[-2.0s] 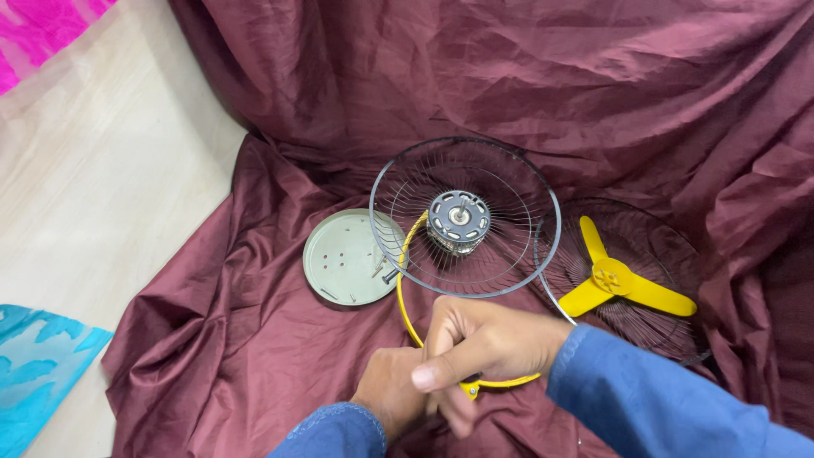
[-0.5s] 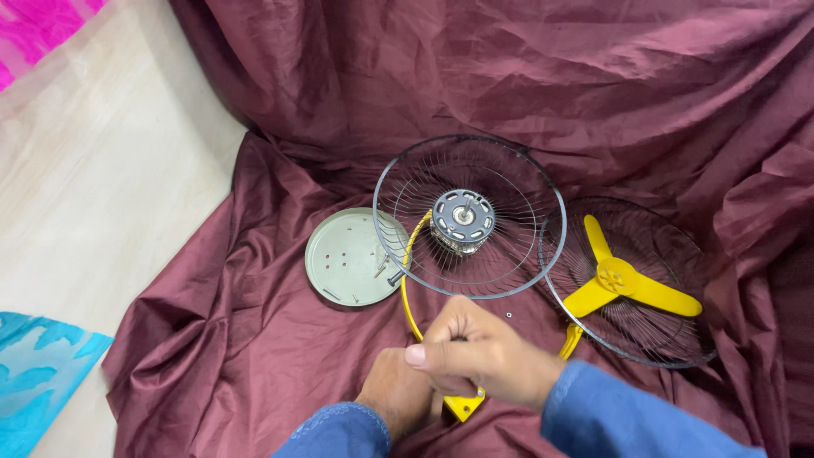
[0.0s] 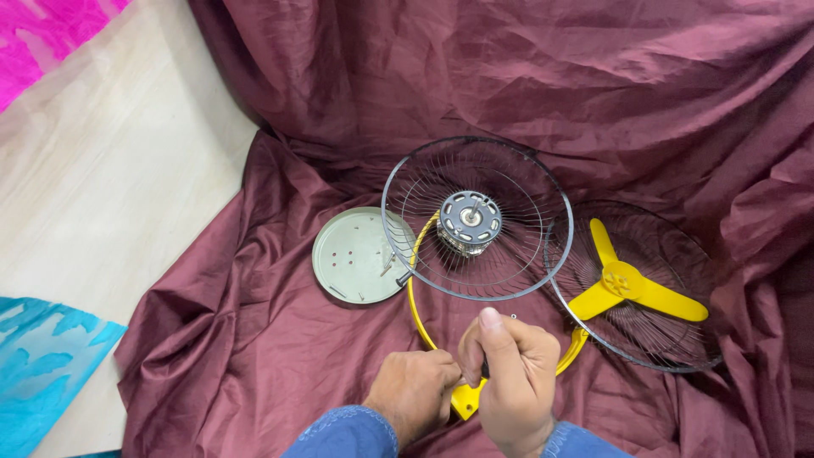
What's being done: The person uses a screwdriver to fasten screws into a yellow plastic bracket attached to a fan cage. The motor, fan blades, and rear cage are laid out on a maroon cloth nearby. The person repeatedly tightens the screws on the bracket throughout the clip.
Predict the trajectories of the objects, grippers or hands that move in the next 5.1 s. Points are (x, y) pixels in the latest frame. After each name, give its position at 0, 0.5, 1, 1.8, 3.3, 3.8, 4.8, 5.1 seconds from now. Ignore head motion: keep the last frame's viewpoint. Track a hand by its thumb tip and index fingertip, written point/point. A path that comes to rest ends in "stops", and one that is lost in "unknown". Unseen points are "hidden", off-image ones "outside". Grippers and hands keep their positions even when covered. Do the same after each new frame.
black-handled screwdriver: (485, 365) (482, 334) (487, 368) (477, 369) (513, 338) (487, 328) hidden hidden
left hand: (457, 385)/(453, 386) (451, 376)/(454, 367) (460, 386)/(451, 384) (468, 384)/(455, 380) (480, 385)/(470, 379) (472, 381)/(467, 374) (470, 380)/(477, 379) (472, 385)/(468, 383)
right hand: (491, 319)/(477, 369) (477, 389)/(451, 388) (443, 344)/(490, 390) (482, 327)/(465, 372) (464, 312)/(513, 351) (495, 279)/(478, 329) (445, 369)/(504, 388) (457, 300)/(500, 354)

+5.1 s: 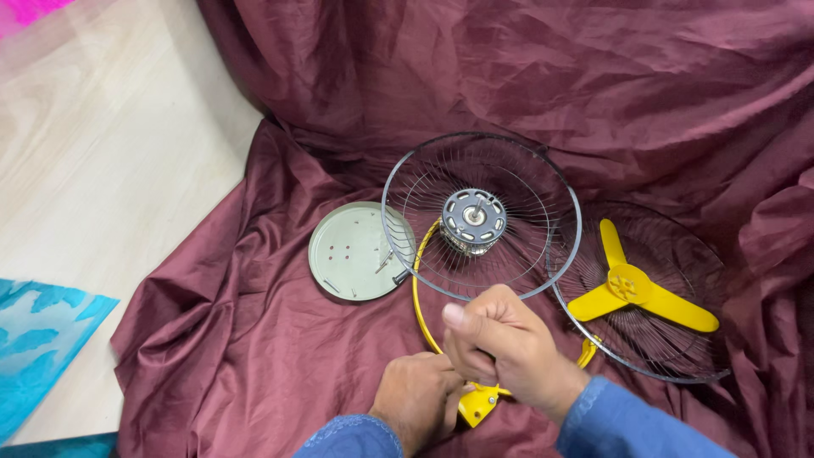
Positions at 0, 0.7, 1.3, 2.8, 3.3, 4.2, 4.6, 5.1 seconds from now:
black-handled screwdriver: hidden (505, 361) hidden (512, 373) (516, 367) (576, 357) (582, 369) (556, 358)
left hand: (467, 393)/(463, 390) (473, 392)/(463, 388) (476, 394)/(478, 383) (476, 400)/(473, 392) (472, 391)/(462, 389) (466, 393)/(464, 381) (463, 370)/(458, 365) (463, 366)/(460, 358)
right hand: (454, 309)/(497, 366) (509, 305)/(496, 363) (451, 332)/(513, 379) (466, 333)/(520, 391) (548, 298)/(531, 354) (570, 322)/(569, 354) (596, 327)/(588, 362) (564, 318)/(560, 357)

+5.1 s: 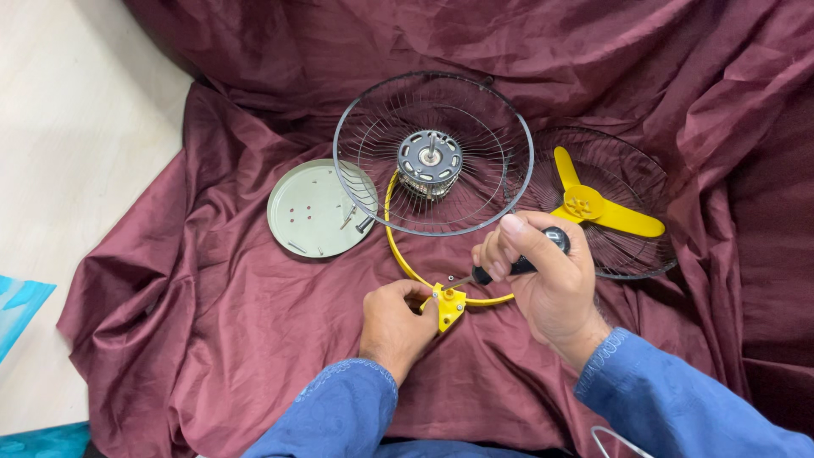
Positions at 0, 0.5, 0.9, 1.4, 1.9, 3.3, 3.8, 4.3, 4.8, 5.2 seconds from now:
black-handled screwdriver: (511, 261) (495, 265) (482, 252) (466, 260) (476, 265) (435, 259) (454, 252) (461, 270) (467, 276) (468, 238)
left hand: (433, 299)/(429, 294) (432, 300)/(430, 294) (432, 300)/(431, 291) (440, 303)/(438, 299) (444, 307)/(440, 308) (436, 305)/(437, 304) (446, 311)/(433, 312) (434, 313)/(431, 312) (437, 311)/(440, 306) (434, 310)/(432, 308)
right hand: (515, 221)/(515, 260) (486, 231)/(490, 270) (450, 247)/(463, 276) (457, 241)/(440, 281) (433, 258)/(480, 293) (444, 254)/(411, 264) (433, 283)/(448, 284) (457, 235)/(455, 287) (476, 240)/(455, 286) (434, 272)/(420, 288)

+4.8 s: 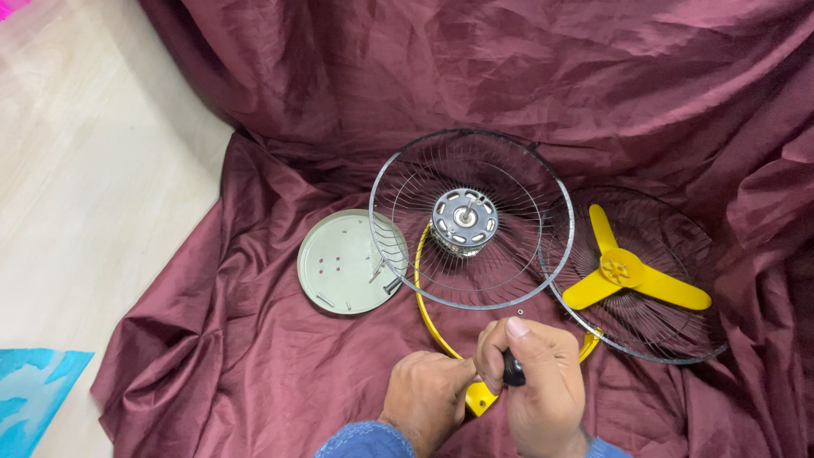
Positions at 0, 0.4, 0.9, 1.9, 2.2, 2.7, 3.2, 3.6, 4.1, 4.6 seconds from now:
black-handled screwdriver: (511, 368) (519, 341) (511, 353) (503, 371) (506, 356) (512, 347) (507, 354) (489, 352) (504, 382) (480, 393)
right hand: (522, 330)/(497, 376) (482, 383)/(464, 391) (475, 329)/(525, 374) (481, 330)/(476, 382) (475, 397)/(517, 423) (506, 298)/(509, 353) (467, 339)/(479, 387) (463, 395)/(479, 426) (508, 344)/(493, 389) (478, 355)/(467, 402)

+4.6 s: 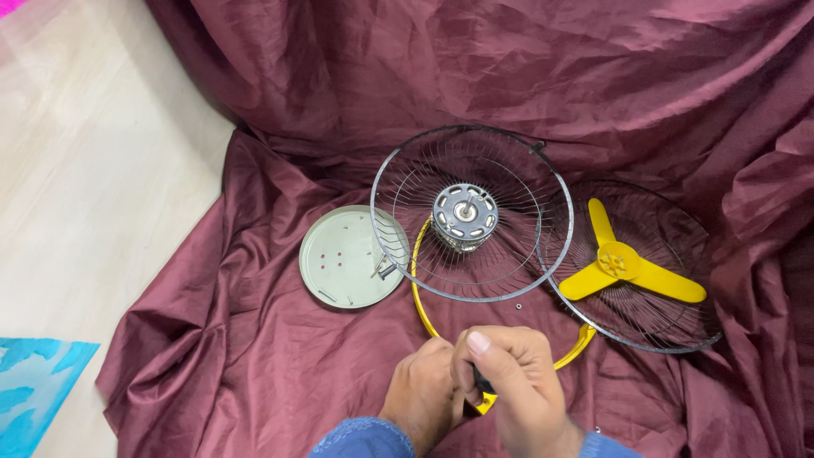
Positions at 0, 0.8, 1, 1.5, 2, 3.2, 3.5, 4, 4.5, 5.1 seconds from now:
black-handled screwdriver: (483, 380) (506, 329) (507, 356) (520, 345) (493, 391) (499, 349) (506, 314) (518, 337) (529, 338) (482, 382)
left hand: (471, 382)/(468, 377) (469, 378)/(484, 370) (480, 379)/(472, 376) (467, 378)/(478, 375) (479, 387)/(474, 370) (471, 386)/(475, 383) (475, 379)/(468, 321) (478, 382)/(475, 376) (476, 383)/(474, 375) (485, 383)/(467, 372)
right hand: (482, 343)/(471, 390) (470, 328)/(517, 368) (499, 315)/(508, 367) (481, 329)/(494, 378) (466, 457)/(503, 446) (498, 294)/(484, 358) (470, 340)/(491, 378) (488, 299)/(527, 354) (517, 288)/(530, 351) (439, 417)/(483, 431)

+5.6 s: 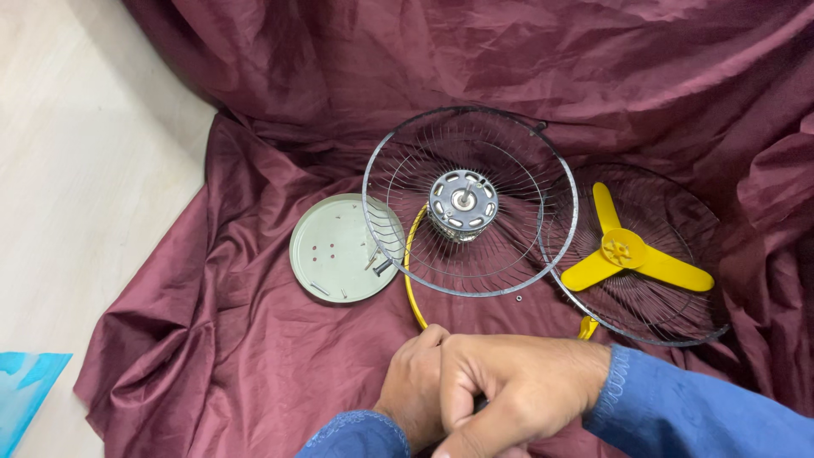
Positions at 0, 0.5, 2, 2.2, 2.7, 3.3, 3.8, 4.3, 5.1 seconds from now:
black-handled screwdriver: (481, 403) hidden (515, 418) (495, 422) (533, 344) (482, 391) (505, 388) (510, 358) hidden
left hand: (480, 389)/(462, 375) (475, 383)/(469, 379) (483, 392)/(470, 377) (483, 393)/(465, 376) (482, 385)/(473, 376) (466, 382)/(466, 349) (490, 379)/(480, 353) (478, 386)/(475, 380) (481, 380)/(479, 354)
right hand: outside/(524, 453) (506, 312)/(515, 378) (468, 408)/(515, 441) (448, 391)/(486, 430) (566, 291)/(533, 334) (473, 353)/(462, 407) (460, 408)/(496, 438) (509, 311)/(502, 369) (496, 399)/(485, 413)

